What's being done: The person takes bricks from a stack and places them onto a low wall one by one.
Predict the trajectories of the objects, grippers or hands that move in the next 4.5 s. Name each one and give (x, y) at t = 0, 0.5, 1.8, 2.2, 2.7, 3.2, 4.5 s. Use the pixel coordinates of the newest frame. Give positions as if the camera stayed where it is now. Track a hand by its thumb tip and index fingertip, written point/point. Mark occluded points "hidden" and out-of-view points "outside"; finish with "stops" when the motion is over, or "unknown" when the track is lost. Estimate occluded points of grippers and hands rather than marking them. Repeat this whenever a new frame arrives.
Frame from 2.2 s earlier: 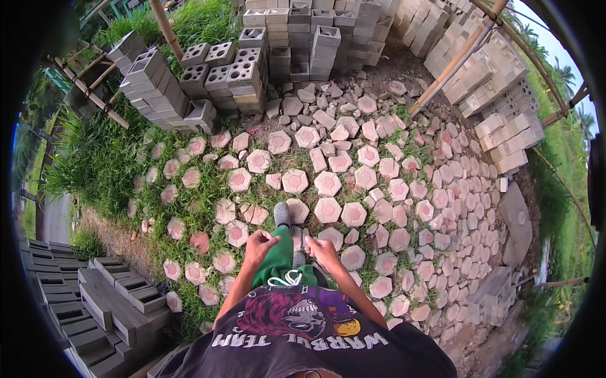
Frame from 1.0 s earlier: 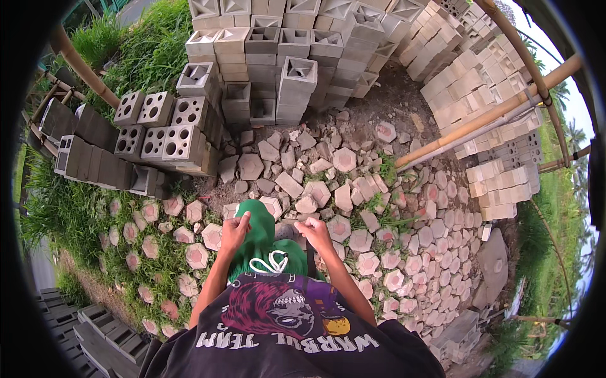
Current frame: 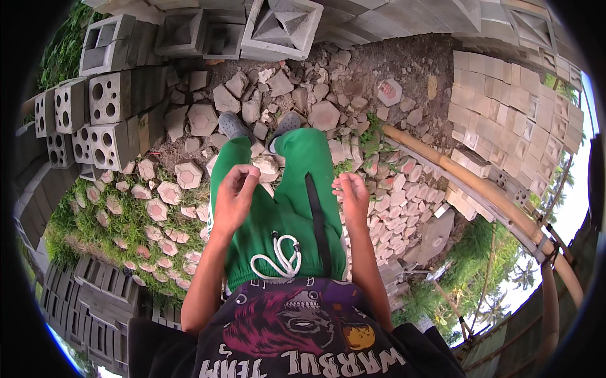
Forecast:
gray patterned concrete block: outside outside (436, 6) (428, 7) (449, 49) (346, 133) (196, 300)
left hand: (256, 173)/(258, 173) (391, 9)/(372, 7) (430, 4)/outside outside/(395, 7) (417, 29)/(413, 47) (300, 170)/(316, 155) (215, 318)/(204, 304)
right hand: (346, 176)/(342, 175) (474, 52)/(473, 54) (458, 11)/(446, 6) outside (479, 31)/(464, 28) (354, 64)/(333, 73) unknown

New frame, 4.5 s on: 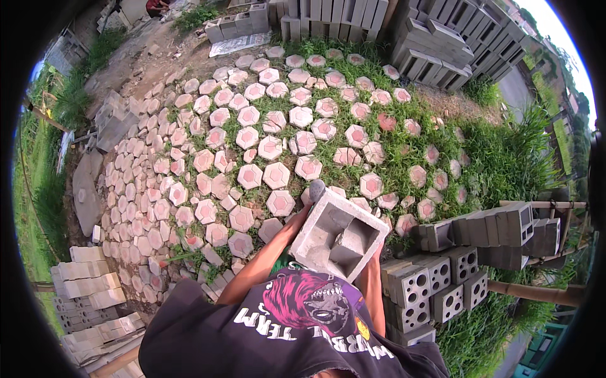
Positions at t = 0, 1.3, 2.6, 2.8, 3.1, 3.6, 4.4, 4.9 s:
gray patterned concrete block: (339, 236) (310, 60) (284, 2) (273, 2) outside outside outside (233, 15)
left hand: (313, 200)/(327, 210) (284, 56)/(294, 60) (260, 2)/(268, 4) (249, 4)/(258, 5) (234, 4)/(242, 4) outside outside/(223, 1) (226, 16)/(227, 18)

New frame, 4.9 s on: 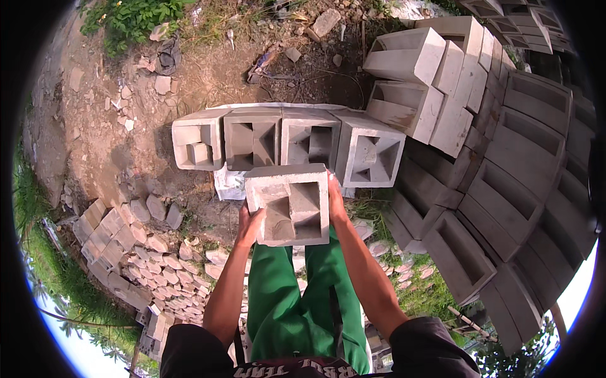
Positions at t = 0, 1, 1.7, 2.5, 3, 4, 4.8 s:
gray patterned concrete block: (288, 205) (298, 159) (295, 157) (306, 156) (306, 156) (301, 158) (307, 155)
left hand: (263, 211)/(262, 200) (275, 163)/(270, 148) (252, 128)/(271, 132) (273, 126)/(286, 136) (274, 126)/(280, 144) (315, 122)/(305, 116) unknown
right hand: (331, 176)/(320, 172) (322, 152)/(328, 138) (311, 183)/(312, 186) (319, 181)/(319, 181) (318, 182)/(319, 181) (330, 177)/(315, 166) unknown

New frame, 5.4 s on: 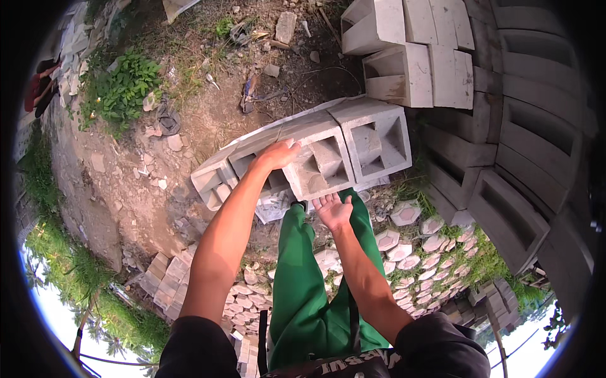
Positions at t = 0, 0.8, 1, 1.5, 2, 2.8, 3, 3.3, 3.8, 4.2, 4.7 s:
gray patterned concrete block: (316, 161) (324, 171) (324, 171) hidden hidden hidden hidden hidden hidden hidden hidden
left hand: (298, 144)/(289, 141) (355, 319)/(340, 313) (385, 326)/(378, 313) (434, 360)/(428, 352) (423, 364)/(422, 358) (436, 358)/(441, 357) (438, 359)/(443, 356) (442, 357)/(441, 355) (423, 365)/(424, 363) (416, 370)/(417, 367) (414, 368)/(414, 367)
right hand: (350, 194)/(328, 184) (367, 326)/(356, 322) (391, 336)/(376, 335) (420, 355)/(419, 351) (404, 362)/(400, 360) (426, 360)/(422, 358) (431, 355)/(427, 354) (432, 357)/(428, 355) (414, 361)/(414, 360) (408, 365)/(408, 364) (406, 369)/(406, 367)

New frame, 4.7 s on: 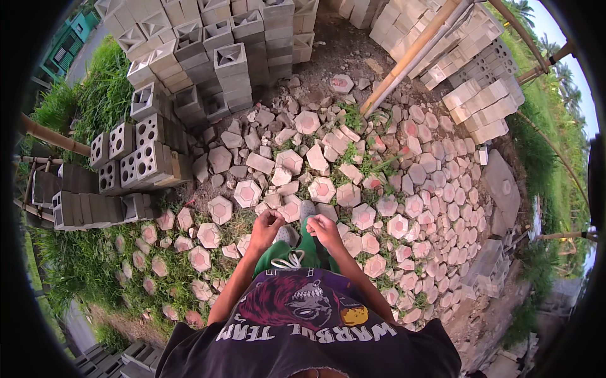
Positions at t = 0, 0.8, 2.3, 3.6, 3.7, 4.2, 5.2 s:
gray patterned concrete block: (277, 8) (277, 8) (277, 8) (276, 15) (278, 12) (278, 17) (300, 40)
left hand: (282, 220)/(281, 219) (296, 121)/(287, 127) (257, 23)/(255, 29) (272, 19)/(264, 30) (257, 22)/(261, 30) (258, 30)/(265, 29) (296, 58)/(306, 60)
right hand: (309, 220)/(308, 224) (326, 129)/(325, 136) (301, 11)/(303, 14) (285, 9)/(287, 12) (289, 1)/(284, 9) (286, 10)/(281, 15) (278, 29)/(283, 31)

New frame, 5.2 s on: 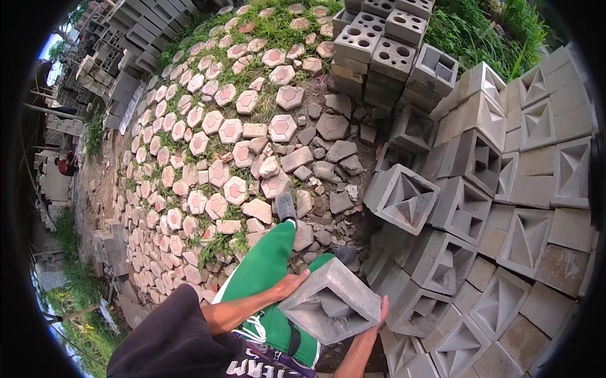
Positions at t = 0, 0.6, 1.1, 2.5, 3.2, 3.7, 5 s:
gray patterned concrete block: (330, 302) (249, 182) (164, 124) (129, 82) (108, 89) (108, 81) (90, 97)
left hand: (308, 272)/(306, 283) (224, 178)/(244, 186) (154, 151)/(169, 145) (122, 103)/(133, 100) (105, 109)/(112, 105) (101, 98)/(107, 94) (87, 110)/(90, 108)
right hand: (387, 297)/(374, 297) (297, 126)/(285, 144) (178, 86)/(178, 97) (135, 65)/(136, 69) (110, 76)/(111, 83) (116, 72)/(116, 73) (93, 89)/(94, 94)

